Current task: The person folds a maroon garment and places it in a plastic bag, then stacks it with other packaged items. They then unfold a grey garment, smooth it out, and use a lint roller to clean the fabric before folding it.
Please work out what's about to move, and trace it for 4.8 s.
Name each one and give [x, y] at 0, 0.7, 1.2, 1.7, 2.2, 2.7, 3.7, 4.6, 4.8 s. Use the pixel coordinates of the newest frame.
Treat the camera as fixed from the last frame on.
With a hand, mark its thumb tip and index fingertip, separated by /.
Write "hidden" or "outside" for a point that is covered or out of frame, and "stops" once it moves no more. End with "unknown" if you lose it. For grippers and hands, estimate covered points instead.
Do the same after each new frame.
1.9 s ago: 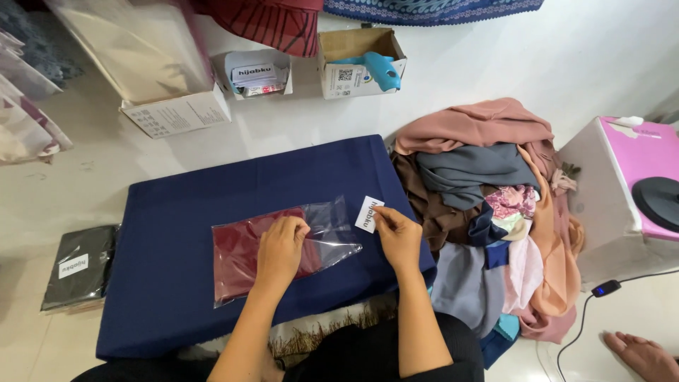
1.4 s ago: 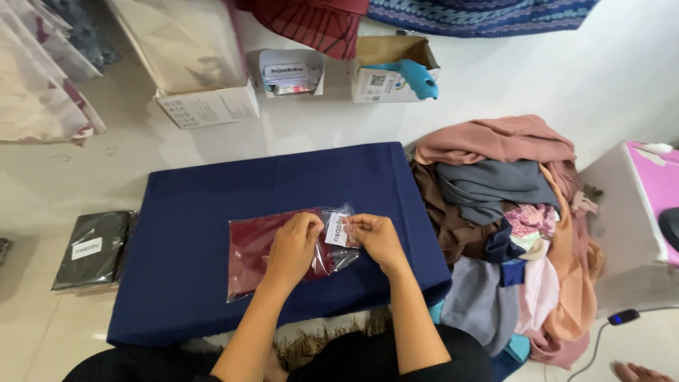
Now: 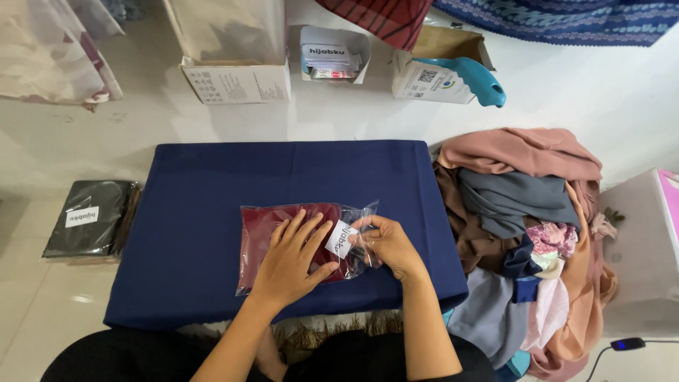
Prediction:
white hijabku label card: [342, 239] [329, 244] [325, 243] [317, 242] [306, 245] [301, 248] [295, 248] stops
left hand: [338, 263]/[331, 223] [338, 266]/[331, 224] [304, 255]/[297, 223] [302, 264]/[292, 228] [303, 263]/[291, 228] [306, 267]/[292, 228] [310, 274]/[292, 226] stops
right hand: [353, 241]/[357, 228] [338, 242]/[342, 222] [377, 234]/[356, 230] [345, 238]/[342, 236] [334, 242]/[329, 239] [335, 247]/[330, 233] [328, 247]/[318, 225] [324, 256]/[315, 228] [325, 255]/[319, 226]

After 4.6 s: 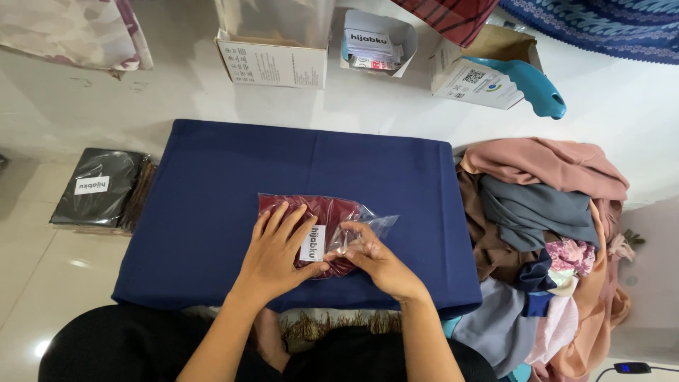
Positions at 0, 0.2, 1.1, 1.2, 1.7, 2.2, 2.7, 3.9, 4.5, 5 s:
maroon garment in clear plastic bag: [314, 236] [314, 235] [313, 236] [313, 236] [318, 237] [318, 237] [318, 237] [334, 226] [348, 208] [352, 172]
white hijabku label card: [313, 243] [313, 243] [313, 243] [313, 243] [313, 243] [313, 243] [313, 243] [330, 236] [347, 241] hidden
left hand: [328, 267]/[314, 220] [328, 269]/[314, 219] [328, 269]/[315, 218] [328, 269]/[313, 216] [329, 263]/[312, 212] [311, 233]/[295, 199] [318, 237]/[288, 202] [365, 182]/[361, 180] [322, 147]/[315, 147] [295, 158]/[286, 151]
right hand: [346, 253]/[338, 223] [347, 252]/[342, 222] [366, 247]/[358, 243] [387, 251]/[387, 226] [412, 243]/[438, 219] [328, 234]/[341, 201] [330, 236]/[349, 205] [431, 245]/[426, 242] [439, 210]/[429, 206] [414, 178]/[414, 179]

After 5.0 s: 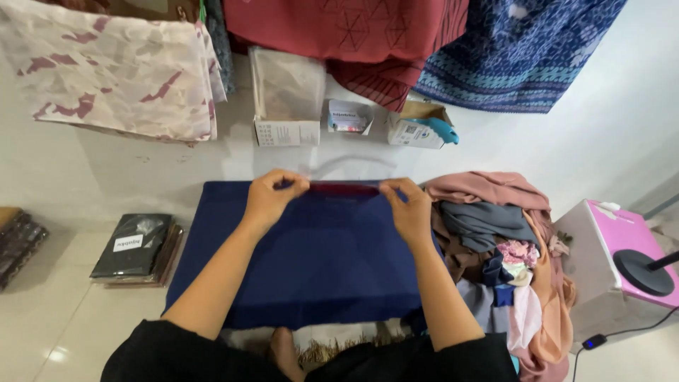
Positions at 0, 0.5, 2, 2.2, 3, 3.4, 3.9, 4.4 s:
maroon garment in clear plastic bag: [344, 190] [330, 253] [331, 246] [334, 245] [329, 236] stops
left hand: [309, 186]/[303, 184] [300, 295]/[300, 288] [320, 251]/[316, 235] [340, 241]/[331, 222] [330, 234]/[326, 211] stops
right hand: [380, 188]/[380, 189] [361, 294]/[356, 281] [361, 269]/[362, 271] [364, 267]/[367, 266] [331, 229]/[337, 214] stops

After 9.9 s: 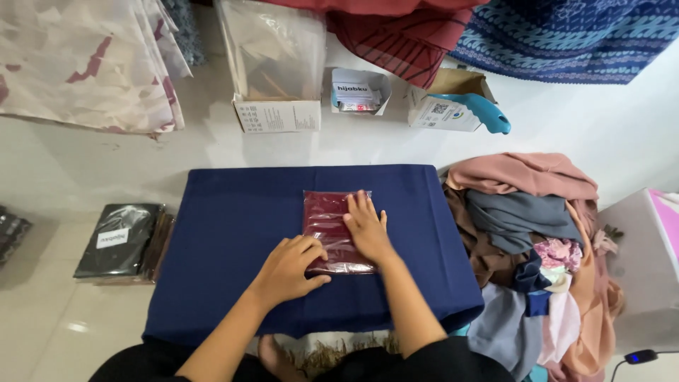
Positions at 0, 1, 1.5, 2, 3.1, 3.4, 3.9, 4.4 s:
maroon garment in clear plastic bag: [338, 232] [345, 233] [354, 252] [348, 248] stops
left hand: [325, 283]/[323, 262] [316, 236]/[295, 203] [331, 226]/[313, 198] [348, 230]/[341, 205] stops
right hand: [348, 215]/[351, 196] [381, 223]/[384, 216] [388, 214]/[398, 208] [354, 229]/[361, 205] stops

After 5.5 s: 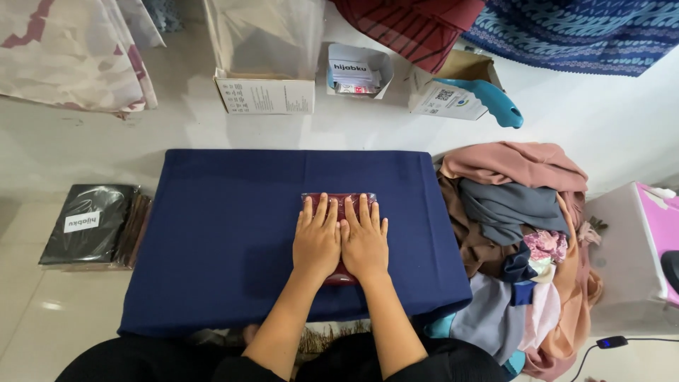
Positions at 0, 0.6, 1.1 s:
right hand: [344, 223]/[348, 200] [362, 224]/[356, 207] [445, 256]/[448, 239]

